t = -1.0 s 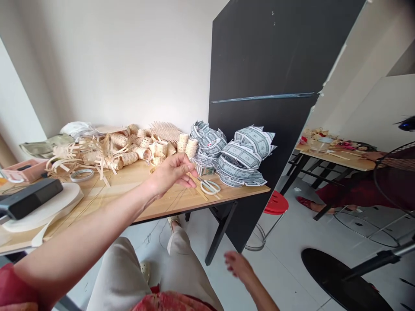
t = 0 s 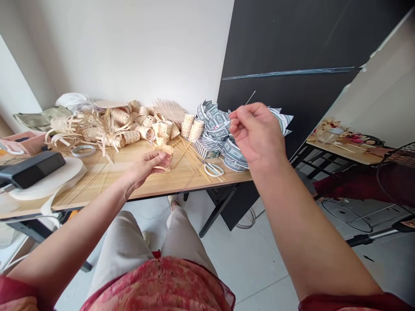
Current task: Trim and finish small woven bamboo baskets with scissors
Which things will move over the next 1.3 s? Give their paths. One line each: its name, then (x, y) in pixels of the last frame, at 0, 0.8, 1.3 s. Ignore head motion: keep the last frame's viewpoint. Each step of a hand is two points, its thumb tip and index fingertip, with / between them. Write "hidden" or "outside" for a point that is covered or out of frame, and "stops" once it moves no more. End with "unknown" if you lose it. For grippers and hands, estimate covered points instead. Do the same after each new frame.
needle with thin thread: (248, 100) (276, 29) (293, 26)
left hand: (167, 153)/(169, 158) (151, 190)/(150, 181) (150, 187)/(155, 185)
right hand: (235, 107)/(243, 114) (260, 52)/(270, 47) (274, 54)/(284, 43)

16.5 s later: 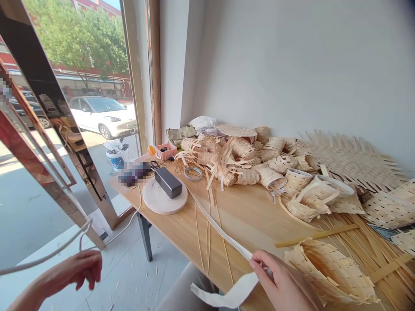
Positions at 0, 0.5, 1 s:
pale flat bamboo strip: (227, 238) (216, 235) (207, 221)
left hand: (109, 266)/(101, 282) (161, 196)/(174, 181) (162, 187)/(170, 178)
right hand: (253, 257)/(253, 270) (235, 252)/(233, 260) (204, 247)/(204, 253)

